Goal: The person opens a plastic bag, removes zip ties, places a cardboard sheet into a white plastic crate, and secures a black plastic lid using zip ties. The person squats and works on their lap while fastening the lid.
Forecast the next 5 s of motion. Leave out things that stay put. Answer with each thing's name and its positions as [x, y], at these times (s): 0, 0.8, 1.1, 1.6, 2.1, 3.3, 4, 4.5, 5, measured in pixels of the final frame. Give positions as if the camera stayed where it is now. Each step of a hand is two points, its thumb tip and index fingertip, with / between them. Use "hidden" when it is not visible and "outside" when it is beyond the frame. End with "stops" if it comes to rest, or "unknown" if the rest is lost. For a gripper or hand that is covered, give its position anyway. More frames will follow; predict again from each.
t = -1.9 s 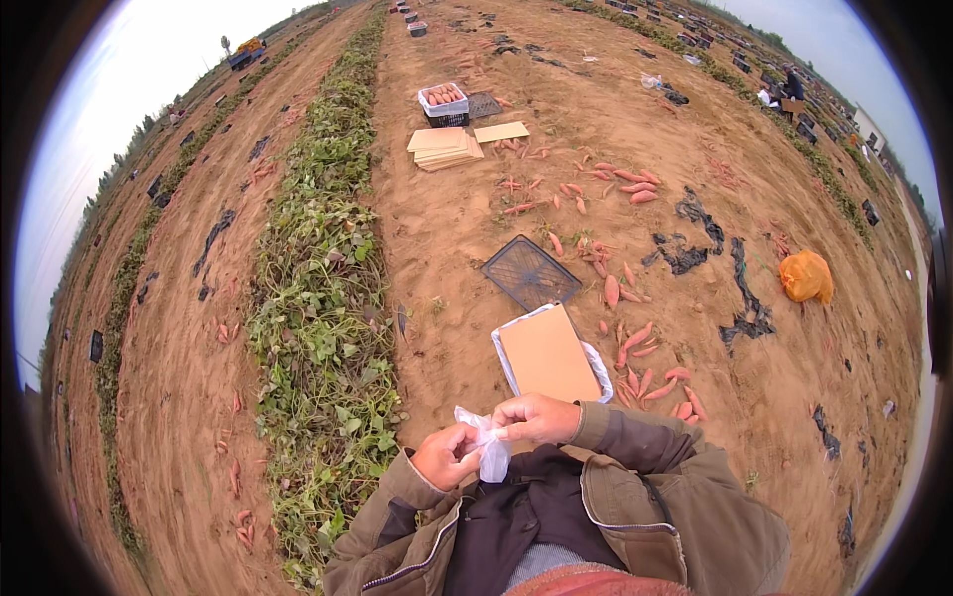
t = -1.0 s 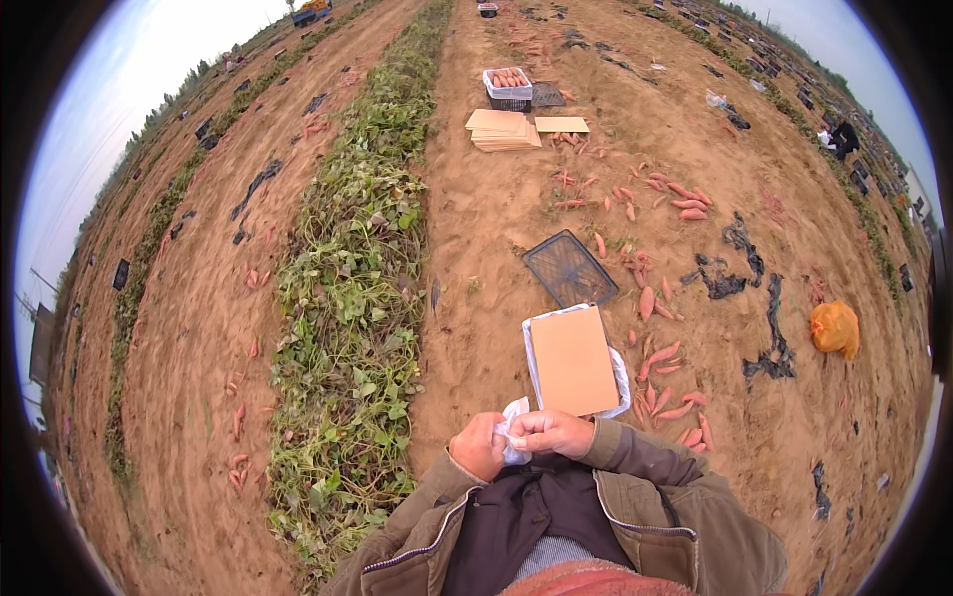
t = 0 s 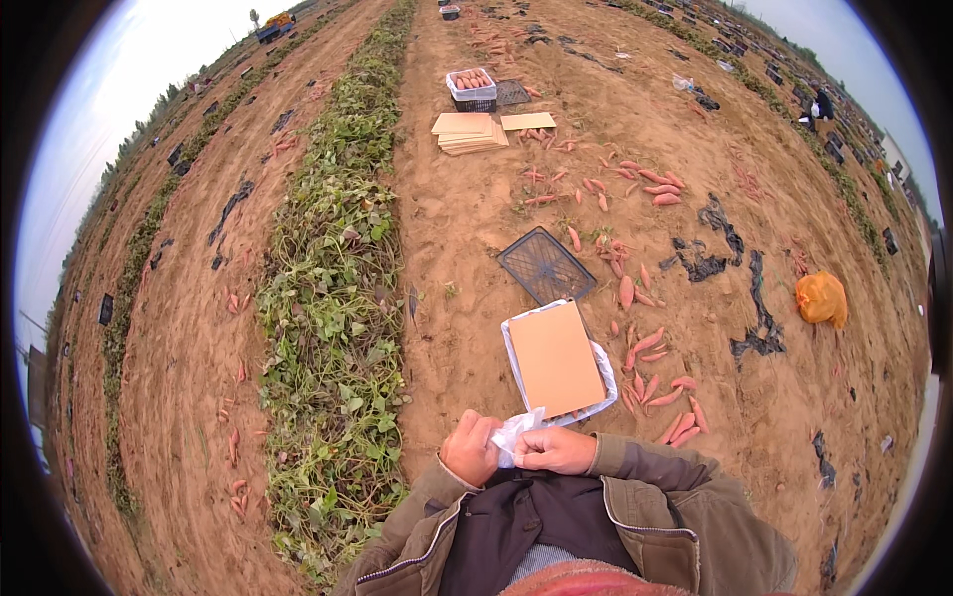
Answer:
clear plastic bag: [514, 435] [516, 410] [526, 379] [519, 413] [514, 404] [524, 439] [527, 442] [526, 479] [543, 471]
left hand: [492, 436]/[495, 425] [521, 395]/[521, 393] [514, 383]/[521, 378] [522, 368]/[519, 383] [518, 387]/[511, 408] [523, 429]/[513, 411] [520, 410]/[513, 415] [520, 474]/[504, 487] [526, 478]/[519, 490]
right hand: [516, 463]/[523, 467] [536, 380]/[546, 379] [537, 379]/[547, 375] [532, 356]/[539, 341] [514, 357]/[520, 344] [515, 397]/[512, 383] [507, 386]/[507, 381] [505, 433]/[492, 412] [539, 436]/[532, 426]

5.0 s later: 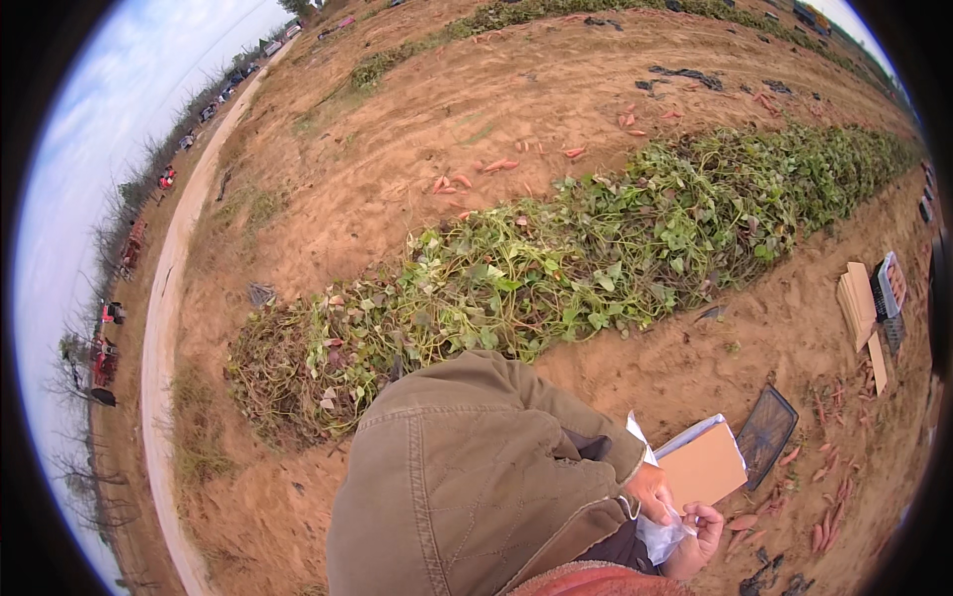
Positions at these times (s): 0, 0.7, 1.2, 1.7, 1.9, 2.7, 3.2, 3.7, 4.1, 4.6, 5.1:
clear plastic bag: [661, 533] [673, 542] [670, 512] [698, 476] [706, 467] [680, 465] [685, 480] [713, 482] [709, 463] [740, 451] [745, 525]
bundle of white zip ties: hidden hidden hidden hidden hidden hidden hidden hidden hidden [740, 453] [749, 530]
left hand: [664, 527]/[640, 519] [672, 534]/[648, 524] [681, 495]/[664, 473] [681, 479]/[701, 455] [683, 480]/[697, 457] [685, 445]/[693, 439] [689, 477]/[688, 472] [692, 476]/[698, 451] [713, 439]/[712, 415] [775, 425]/[753, 416] [685, 548]/[699, 544]
right hand: [689, 518]/[699, 510] [713, 525]/[726, 513] [682, 521]/[691, 522] [693, 484]/[695, 498] [693, 485]/[694, 493] [655, 494]/[661, 495] [687, 481]/[680, 486] [711, 510]/[696, 521] [775, 574]/[752, 584] [717, 499]/[692, 476] [761, 559]/[773, 514]

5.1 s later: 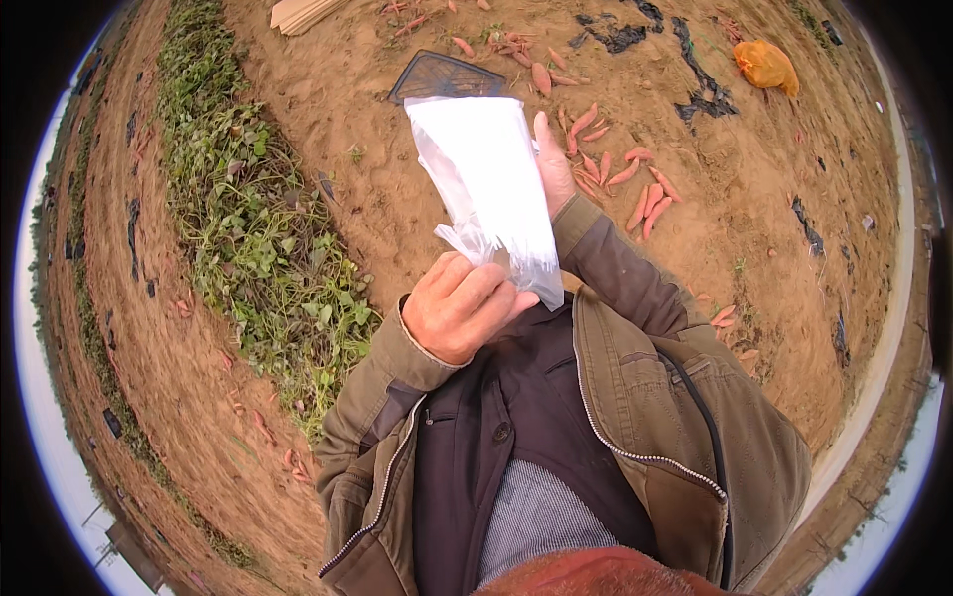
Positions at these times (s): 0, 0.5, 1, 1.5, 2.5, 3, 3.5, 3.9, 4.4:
clear plastic bag: [482, 191] [492, 140] [505, 124] [492, 162] [429, 177] [426, 183] [410, 203] [425, 178] [416, 163]
bundle of white zip ties: [491, 179] [501, 135] [516, 120] [500, 162] [437, 173] [431, 179] [409, 200] [424, 182] [417, 166]
left hand: [517, 298]/[504, 292] [447, 245]/[432, 218] [475, 242]/[453, 205] [490, 285]/[470, 221] [530, 249]/[519, 260] [507, 246]/[503, 244] [479, 243]/[479, 246] [473, 241]/[474, 225] [456, 222]/[472, 215]
right hand: [547, 113]/[476, 124] [582, 76]/[522, 64] [596, 79]/[532, 60] [558, 92]/[501, 87] [468, 146]/[436, 145] [458, 171]/[438, 164] [465, 221]/[465, 217] [454, 217]/[472, 216] [455, 210]/[464, 204]

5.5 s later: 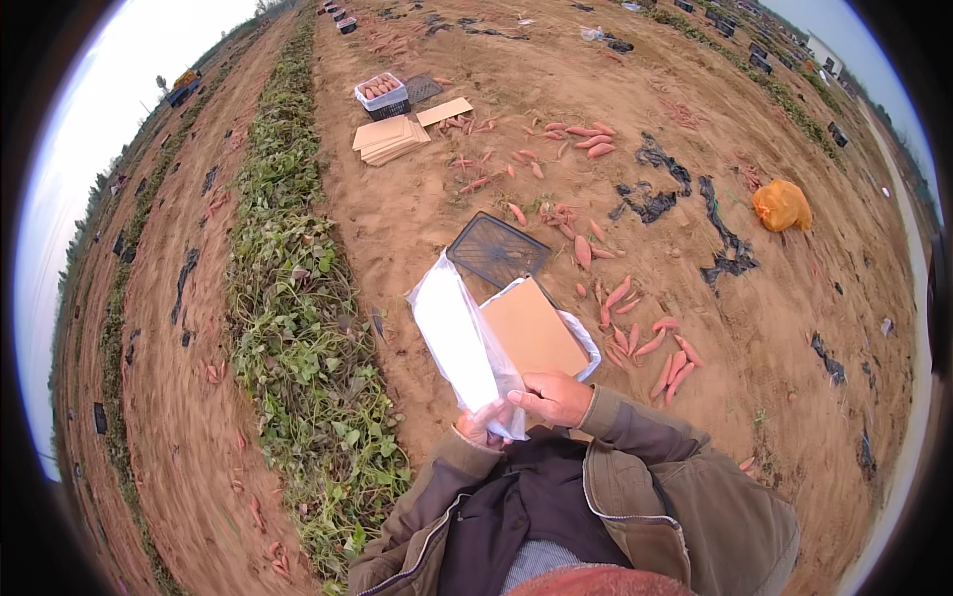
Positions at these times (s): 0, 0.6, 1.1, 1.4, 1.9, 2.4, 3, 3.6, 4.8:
clear plastic bag: [465, 343] [470, 348] [501, 341] [525, 344] [520, 335] [522, 309] [517, 305] [539, 323] [575, 316]
bundle of white zip ties: [457, 343] [464, 350] [504, 352] [533, 356] [528, 347] [526, 341] [521, 347] [532, 363] [520, 416]
left hand: [496, 399]/[499, 406] [501, 403]/[504, 412] [523, 421]/[520, 432] [542, 430]/[537, 440] [537, 433]/[534, 441] [533, 430]/[539, 427] [543, 421]/[535, 411] [539, 439]/[536, 436] [495, 475]/[492, 448]
right hand: [512, 404]/[524, 403] [527, 416]/[534, 425] [554, 378]/[548, 381] [556, 308]/[528, 309] [557, 291]/[527, 281] [558, 306]/[525, 288] [546, 314]/[508, 302] [592, 261]/[553, 258] [641, 245]/[617, 249]

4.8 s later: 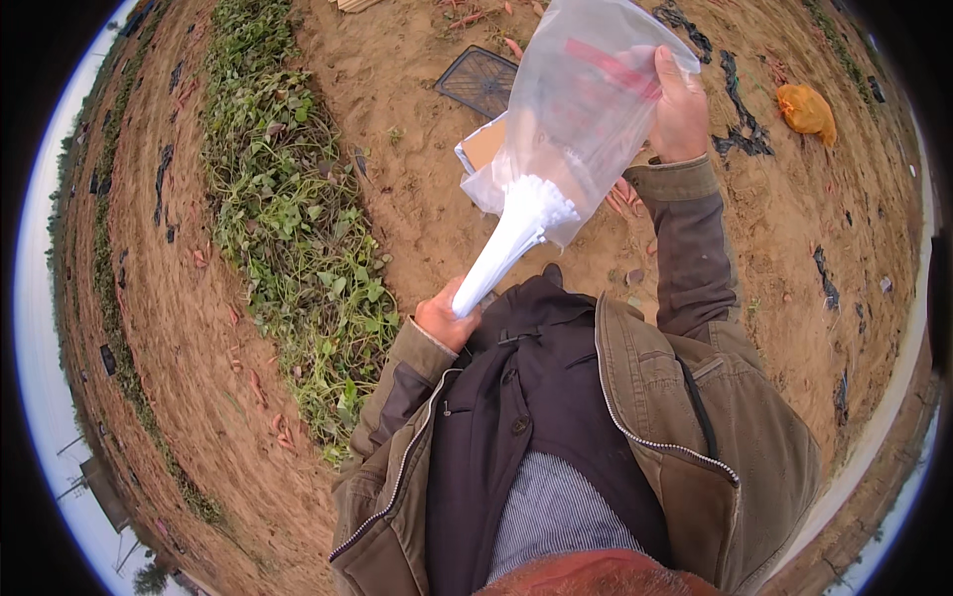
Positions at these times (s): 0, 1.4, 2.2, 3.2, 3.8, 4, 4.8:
clear plastic bag: [578, 116] [648, 286] [557, 252] stops
bundle of white zip ties: [508, 241] [381, 223] [481, 174] [481, 145] [509, 148] [471, 173] [488, 178]
single white zip tie: hidden hidden hidden hidden [339, 181] [457, 141] [495, 133]
left hand: [479, 311]/[476, 279] [423, 285]/[420, 249] [509, 249]/[513, 233] [415, 134]/[418, 128] [259, 225]/[267, 228] [358, 191]/[367, 191] [440, 193]/[429, 191]
right hand: [662, 55]/[631, 55] [666, 279]/[681, 278] [459, 172]/[443, 162] [471, 163]/[452, 164] [493, 157]/[473, 156] [462, 187]/[442, 189] [461, 175]/[443, 173]

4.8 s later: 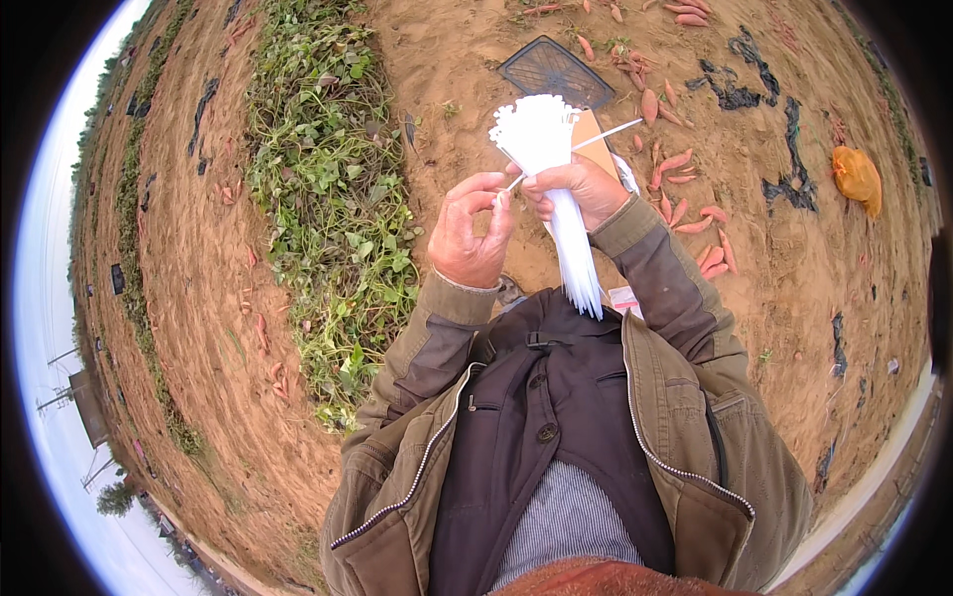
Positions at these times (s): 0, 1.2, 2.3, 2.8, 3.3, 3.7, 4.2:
bundle of white zip ties: [555, 191] [514, 170] [518, 174] [564, 196] [590, 191] [550, 209] [538, 206]
single white zip tie: [575, 148] [521, 196] [525, 198] [517, 198] [503, 173] [538, 163] [553, 167]
left hand: [504, 196]/[494, 193] [516, 208]/[507, 202] [524, 207]/[514, 197] [468, 201]/[469, 198] [430, 194]/[435, 191] [441, 191]/[448, 185] [475, 204]/[471, 204]
right hand: [529, 181]/[509, 174] [530, 187]/[544, 169] [540, 186]/[550, 169] [538, 194]/[526, 189] [589, 192]/[527, 165] [548, 216]/[493, 208] [518, 196]/[487, 190]

